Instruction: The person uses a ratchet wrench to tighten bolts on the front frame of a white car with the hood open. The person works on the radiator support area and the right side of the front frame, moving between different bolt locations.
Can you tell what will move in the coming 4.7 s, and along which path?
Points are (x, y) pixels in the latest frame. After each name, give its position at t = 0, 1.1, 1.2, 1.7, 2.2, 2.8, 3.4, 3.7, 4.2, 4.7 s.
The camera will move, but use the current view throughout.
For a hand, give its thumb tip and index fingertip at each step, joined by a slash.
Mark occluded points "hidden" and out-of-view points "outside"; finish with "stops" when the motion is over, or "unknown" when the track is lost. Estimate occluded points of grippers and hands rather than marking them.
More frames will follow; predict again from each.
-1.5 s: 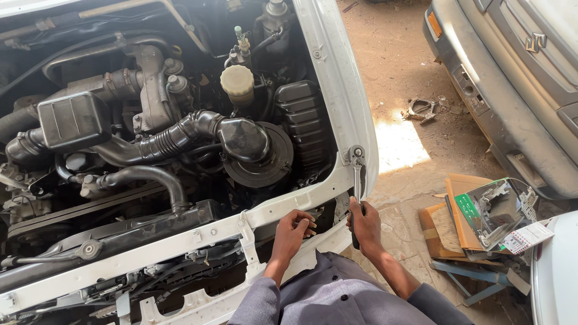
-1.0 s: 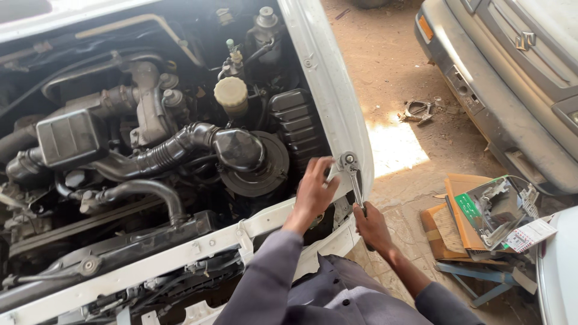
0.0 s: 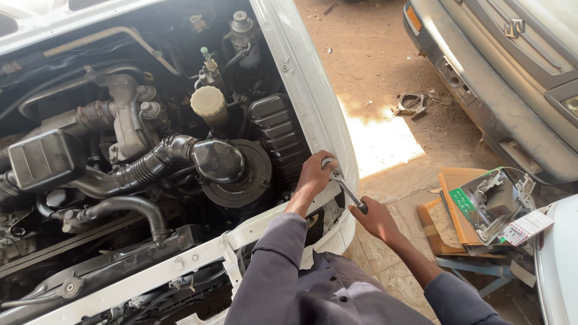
ratchet wrench with black grip: (355, 199) (355, 199) (355, 199) (356, 200) (357, 200) (364, 184) (364, 183) (356, 197) (330, 208) (350, 200)
left hand: (337, 163)/(335, 159) (343, 170)/(334, 156) (341, 171)/(333, 157) (339, 176)/(334, 156) (339, 179)/(334, 157) (343, 172)/(333, 154) (341, 171)/(333, 153) (332, 163)/(334, 154) stops
right hand: (351, 208)/(365, 217) (352, 207)/(362, 217) (351, 207)/(362, 217) (350, 208)/(362, 218) (350, 208)/(363, 218) (364, 196)/(377, 200) (364, 195)/(379, 199) (350, 208)/(359, 215) (317, 226)/(324, 225) (349, 215)/(357, 209)

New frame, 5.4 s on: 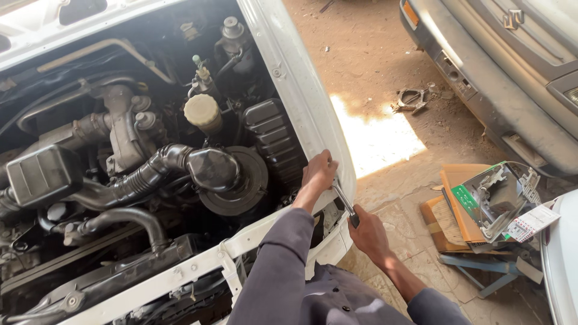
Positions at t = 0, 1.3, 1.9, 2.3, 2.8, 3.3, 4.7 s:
left hand: (337, 161)/(331, 165) (346, 165)/(333, 163) (346, 164)/(335, 165) (353, 165)/(337, 164) (347, 165)/(337, 165) (348, 166)/(337, 168) (341, 167)/(332, 171)
right hand: (348, 218)/(354, 215) (348, 219)/(355, 217) (352, 216)/(355, 211) (345, 217)/(353, 217) (350, 217)/(354, 214) (351, 217)/(355, 213) (349, 230)/(352, 223)

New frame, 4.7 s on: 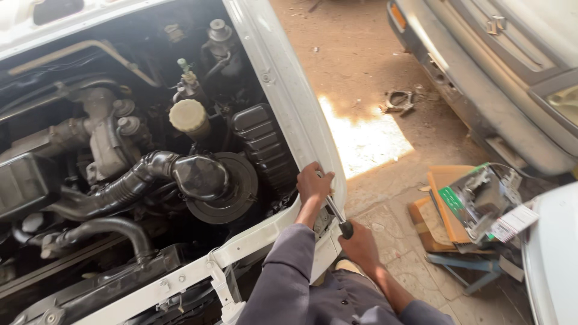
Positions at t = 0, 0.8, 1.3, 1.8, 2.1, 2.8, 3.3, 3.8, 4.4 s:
ratchet wrench with black grip: (340, 218) (348, 216) (349, 214) (352, 214) (353, 214) (354, 214) (353, 215) (345, 220) (330, 182)
left hand: (332, 173)/(324, 176) (341, 171)/(332, 179) (339, 170)/(333, 177) (340, 170)/(333, 178) (341, 170)/(334, 177) (339, 169)/(333, 177) (340, 170)/(333, 178) (340, 173)/(331, 178) (341, 186)/(333, 183)
right hand: (340, 235)/(344, 228) (351, 239)/(353, 234) (356, 236)/(356, 230) (357, 235)/(359, 230) (357, 236)/(361, 231) (360, 235)/(363, 229) (360, 235)/(361, 230) (342, 245)/(349, 240) (297, 261)/(295, 255)

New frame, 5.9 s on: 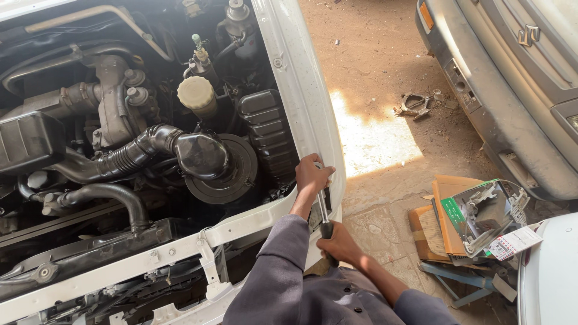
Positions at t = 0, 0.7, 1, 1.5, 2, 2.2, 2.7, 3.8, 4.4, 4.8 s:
ratchet wrench with black grip: (324, 215) (328, 214) (328, 215) (328, 215) (329, 215) (329, 215) (314, 219) (345, 203) (333, 210) (337, 212)
left hand: (333, 168)/(325, 169) (337, 172)/(327, 168) (327, 186)/(326, 166) (335, 187)/(326, 168) (336, 188)/(324, 166) (336, 187)/(323, 167) (334, 192)/(324, 168) (330, 166)/(324, 169) (322, 152)/(326, 171) (310, 158)/(320, 163)
right hand: (319, 242)/(323, 238) (321, 241)/(327, 238) (321, 241)/(327, 239) (321, 242)/(327, 239) (322, 241)/(328, 239) (321, 241)/(327, 239) (299, 241)/(305, 243) (345, 218)/(357, 219) (328, 230)/(338, 236) (330, 233)/(338, 237)

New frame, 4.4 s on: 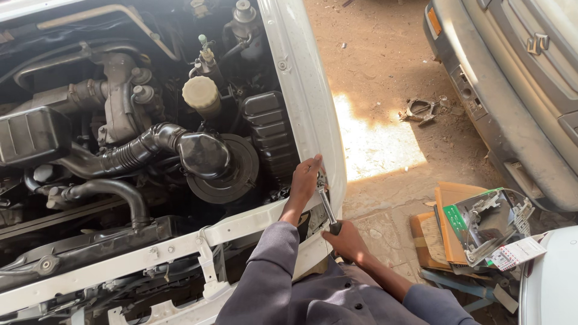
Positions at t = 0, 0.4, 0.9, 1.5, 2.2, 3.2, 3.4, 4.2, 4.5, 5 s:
ratchet wrench with black grip: (330, 214) (334, 216) (332, 216) (324, 218) (337, 211) (334, 213) (335, 215) (330, 216) (324, 218) (306, 219)
left hand: (320, 155)/(324, 174) (308, 161)/(318, 166) (318, 169)/(322, 167) (316, 166)/(321, 168) (307, 167)/(313, 166) (314, 165)/(317, 164) (319, 166)/(316, 163) (315, 163)/(319, 163) stops
right hand: (325, 233)/(334, 240) (326, 236)/(334, 241) (327, 237)/(334, 243) (315, 239)/(320, 247) (339, 230)/(346, 233) (333, 235)/(340, 240) (329, 235)/(336, 241) (324, 236)/(330, 239) (314, 236)/(319, 241) (292, 233)/(295, 239)

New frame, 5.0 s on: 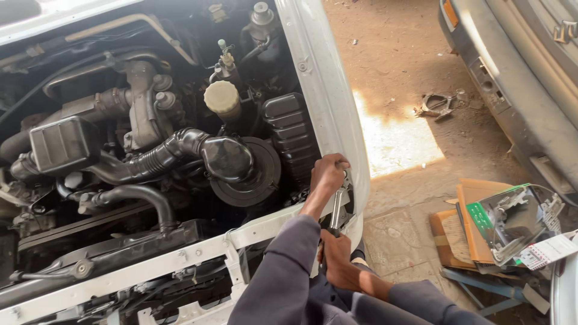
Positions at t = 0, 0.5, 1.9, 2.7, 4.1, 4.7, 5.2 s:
ratchet wrench with black grip: (335, 219) (340, 220) (360, 216) (351, 219) (370, 208) (366, 211) (360, 215)
right hand: (321, 234)/(324, 240) (325, 235)/(331, 242) (349, 234)/(355, 241) (339, 236)/(344, 242) (367, 226)/(377, 230) (364, 230)/(369, 233) (353, 235)/(357, 240)

